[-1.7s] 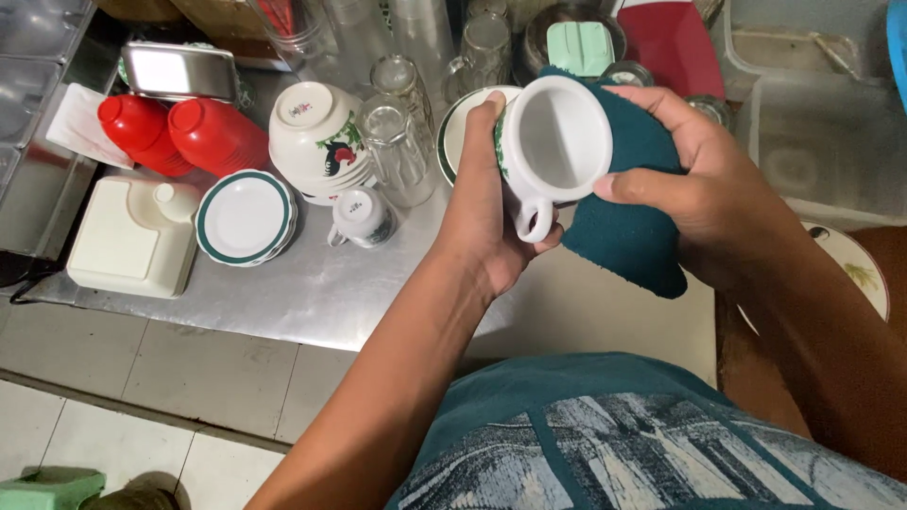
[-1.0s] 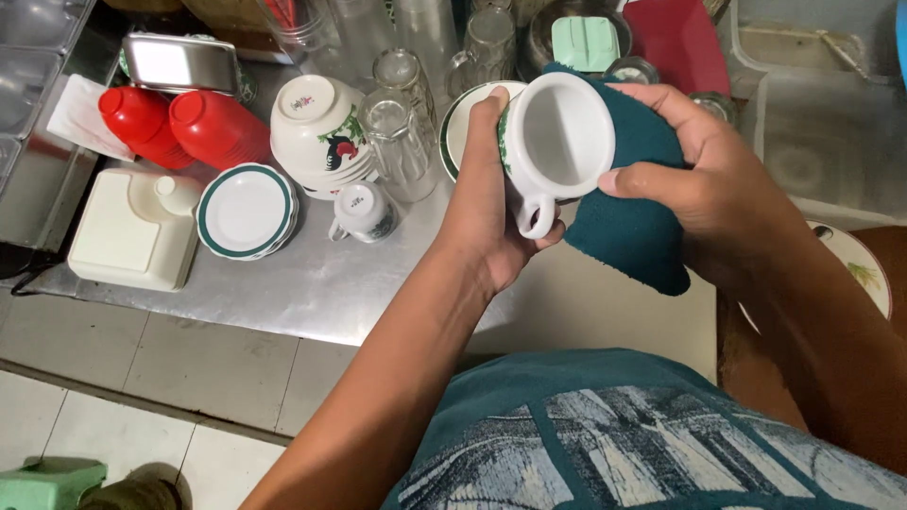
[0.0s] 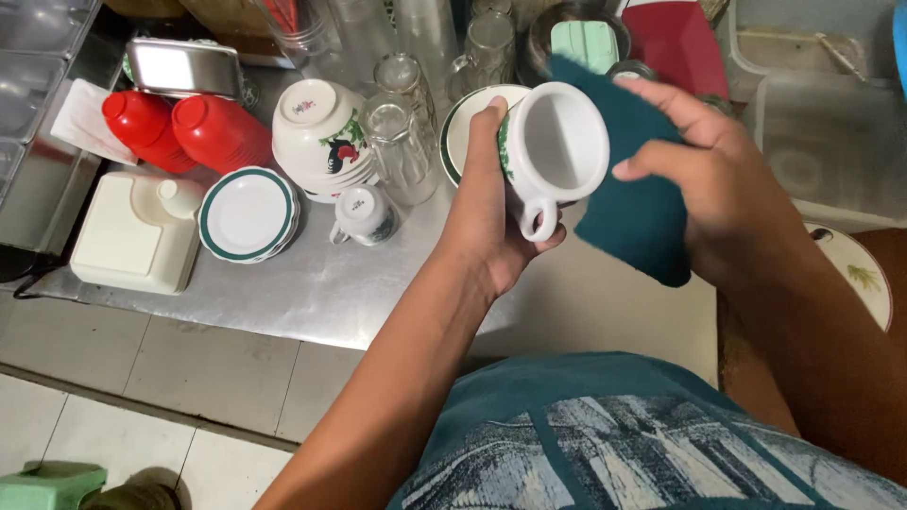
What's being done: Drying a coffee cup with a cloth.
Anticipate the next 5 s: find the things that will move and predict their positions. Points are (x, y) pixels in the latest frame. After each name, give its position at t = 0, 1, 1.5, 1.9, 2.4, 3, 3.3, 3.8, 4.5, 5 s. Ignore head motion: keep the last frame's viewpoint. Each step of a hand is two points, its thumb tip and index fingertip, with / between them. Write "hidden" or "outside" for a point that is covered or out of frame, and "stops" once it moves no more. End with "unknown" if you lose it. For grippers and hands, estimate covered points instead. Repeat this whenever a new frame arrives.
white coffee cup with green pattern: (553, 149) (532, 148) (526, 196) (543, 141) (549, 155) (603, 134) (596, 146) (580, 165) (575, 180) (523, 217)
dark teal cloth: (635, 191) (645, 114) (555, 132) (694, 121) (592, 223) (750, 232) (728, 245) (634, 255) (606, 276) (572, 291)
left hand: (489, 102)/(554, 137) (474, 102)/(549, 131) (499, 104)/(555, 131) (488, 92)/(552, 133) (533, 96)/(547, 157) (598, 85)/(598, 96) (601, 104)/(597, 105) (581, 147)/(584, 128) (540, 145)/(553, 141) (507, 172)/(539, 178)
right hand: (627, 165)/(609, 88) (644, 100)/(630, 59) (558, 187)/(546, 114) (739, 54)/(704, 4) (586, 249)/(579, 203) (705, 142)/(682, 203) (678, 162)/(627, 214) (573, 257)/(603, 241) (562, 246)/(557, 229) (531, 254)/(521, 251)

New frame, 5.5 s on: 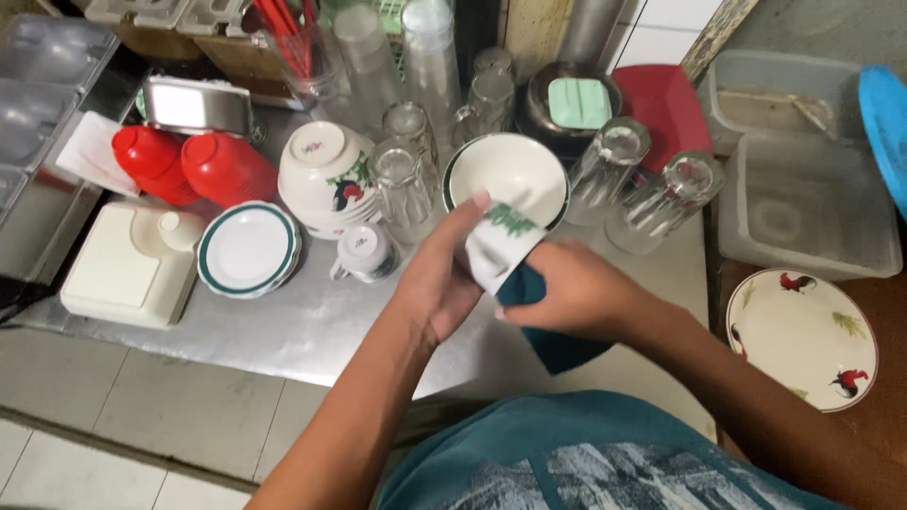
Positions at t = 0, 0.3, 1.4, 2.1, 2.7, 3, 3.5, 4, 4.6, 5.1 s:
white coffee cup with green pattern: (500, 245) (505, 220) (535, 214) (542, 210) (571, 201) (555, 219) (582, 224) (563, 219) (588, 206) (565, 207)
dark teal cloth: (553, 323) (577, 284) (563, 304) (616, 305) (603, 300) (586, 325) (692, 312) (591, 297) (697, 305) (590, 295)
left hand: (478, 206)/(495, 201) (477, 193)/(500, 194) (524, 179)/(521, 212) (538, 191)/(536, 197) (518, 189)/(526, 185) (568, 177)/(562, 193) (582, 205)/(585, 172) (541, 164)/(559, 194) (597, 192)/(592, 150) (559, 164)/(572, 169)
right hand: (508, 317)/(500, 260) (556, 204)/(514, 235) (519, 267)/(528, 252) (563, 217)/(552, 257) (562, 225)/(544, 225) (531, 283)/(532, 256) (676, 204)/(593, 233) (544, 277)/(554, 258) (649, 184)/(604, 228) (547, 273)/(559, 250)

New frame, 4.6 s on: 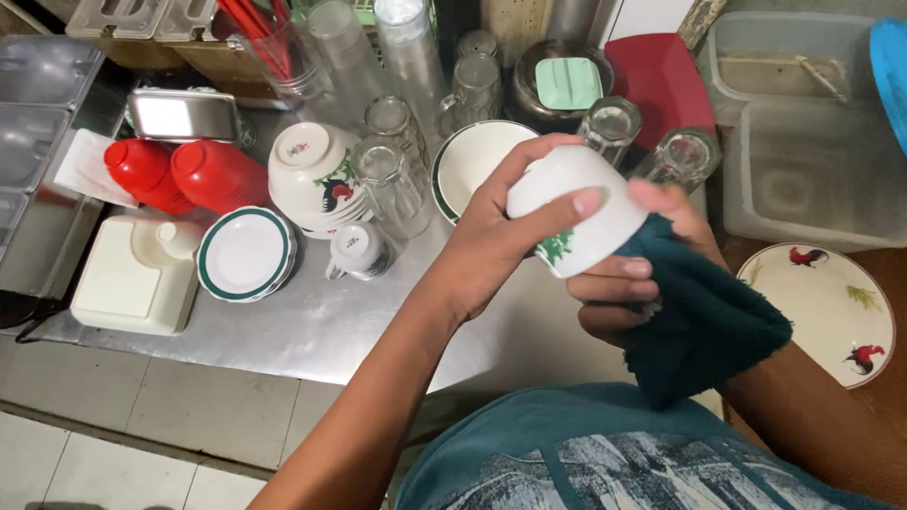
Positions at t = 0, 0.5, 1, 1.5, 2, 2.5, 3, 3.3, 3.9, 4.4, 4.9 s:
white coffee cup with green pattern: (574, 208) (553, 207) (556, 211) (540, 209) (567, 196) (518, 221) (513, 238) (514, 237) (546, 190) (533, 187) (555, 193)
dark teal cloth: (690, 312) (583, 297) (647, 321) (589, 308) (613, 305) (605, 298) (590, 231) (586, 242) (593, 214) (573, 201) (589, 234)
left hand: (581, 196)/(578, 146) (542, 165)/(560, 166) (551, 182)/(563, 160) (527, 176)/(541, 169) (547, 204)/(530, 168) (470, 182)/(525, 189) (463, 190)/(522, 199) (468, 186)/(519, 202) (500, 133)/(553, 164) (468, 106)/(529, 174) (548, 186)/(514, 156)
right hand: (638, 182)/(591, 233) (538, 276)/(550, 251) (602, 211)/(582, 233) (532, 285)/(519, 239) (581, 205)/(562, 237) (583, 257)/(547, 275) (552, 246)/(546, 187) (559, 226)/(579, 174) (612, 148)/(573, 140) (560, 172)/(549, 113) (604, 151)/(558, 153)

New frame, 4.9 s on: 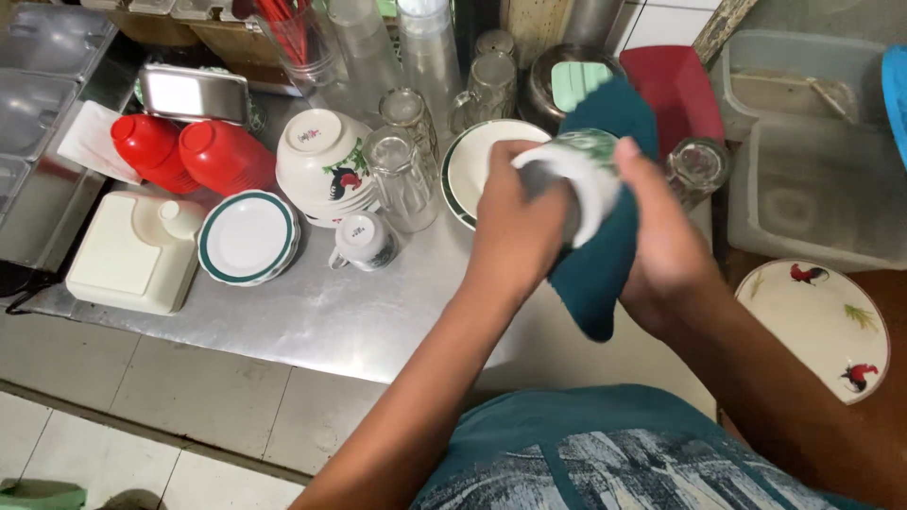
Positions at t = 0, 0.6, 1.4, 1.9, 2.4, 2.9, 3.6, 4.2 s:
white coffee cup with green pattern: (574, 184) (536, 206) (548, 242) (544, 174) (531, 170) (531, 204) (517, 177) (538, 167)
dark teal cloth: (607, 227) (565, 193) (630, 242) (628, 216) (627, 259) (613, 258) (642, 193) (611, 213)
left hand: (568, 176)/(535, 145) (546, 173)/(507, 96) (567, 202)/(545, 63) (571, 151)/(546, 126) (571, 189)/(559, 159) (552, 170)/(535, 173) (518, 148)/(546, 160) (550, 133)/(573, 147)
right hand: (630, 143)/(580, 144) (582, 155)/(550, 118) (584, 163)/(553, 173) (629, 148)/(594, 145) (591, 203)/(575, 204) (602, 189)/(577, 202) (661, 138)/(609, 140) (613, 126)/(578, 128)

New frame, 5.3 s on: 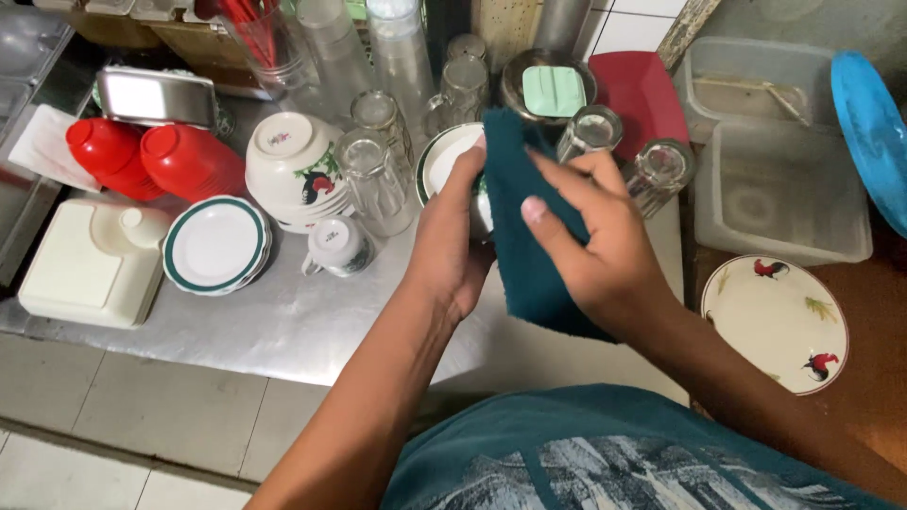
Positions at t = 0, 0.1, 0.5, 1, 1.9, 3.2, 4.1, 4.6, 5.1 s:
white coffee cup with green pattern: (486, 201) (497, 173) (491, 181) (498, 171) (540, 179) (497, 191) (486, 177) (490, 178) (509, 177)
dark teal cloth: (536, 234) (551, 227) (541, 219) (535, 225) (578, 245) (548, 218) (544, 176) (549, 166) (578, 196)
left hand: (478, 138)/(513, 140) (480, 132)/(520, 138) (468, 139)/(524, 142) (466, 132)/(514, 138) (484, 109)/(525, 129) (455, 137)/(523, 146) (551, 127)/(477, 91) (454, 141)/(491, 151) (474, 130)/(525, 151)
right hand: (531, 209)/(528, 159) (559, 167)/(544, 132) (547, 173)/(549, 109) (531, 206)/(535, 124) (539, 267)/(552, 159) (529, 185)/(530, 122) (521, 203)/(537, 120) (520, 204)/(580, 107) (539, 205)/(559, 127)

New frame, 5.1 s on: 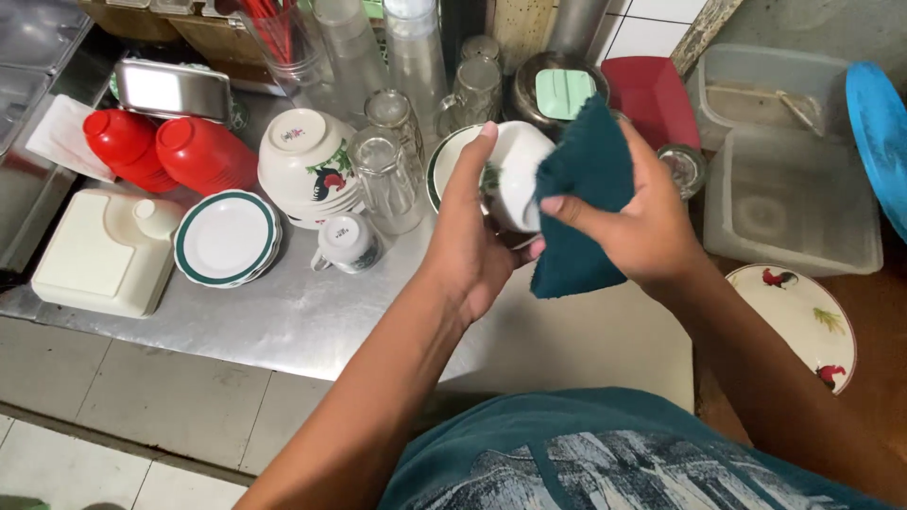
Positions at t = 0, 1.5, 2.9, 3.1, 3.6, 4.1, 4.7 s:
white coffee cup with green pattern: (516, 178) (496, 196) (406, 103) (437, 124) (411, 146) (429, 158) (487, 152)
dark teal cloth: (584, 198) (566, 174) (514, 150) (531, 164) (609, 193) (611, 189) (610, 106)
left hand: (482, 131)/(532, 153) (474, 145)/(529, 155) (448, 65)/(500, 81) (494, 73)/(517, 89) (390, 113)/(421, 124) (424, 129)/(440, 139) (450, 111)/(505, 119)
right hand: (545, 207)/(566, 130) (585, 161)/(571, 90) (606, 217)/(589, 185) (550, 263)/(543, 260) (635, 198)/(607, 148) (670, 171)/(672, 155) (625, 165)/(643, 57)

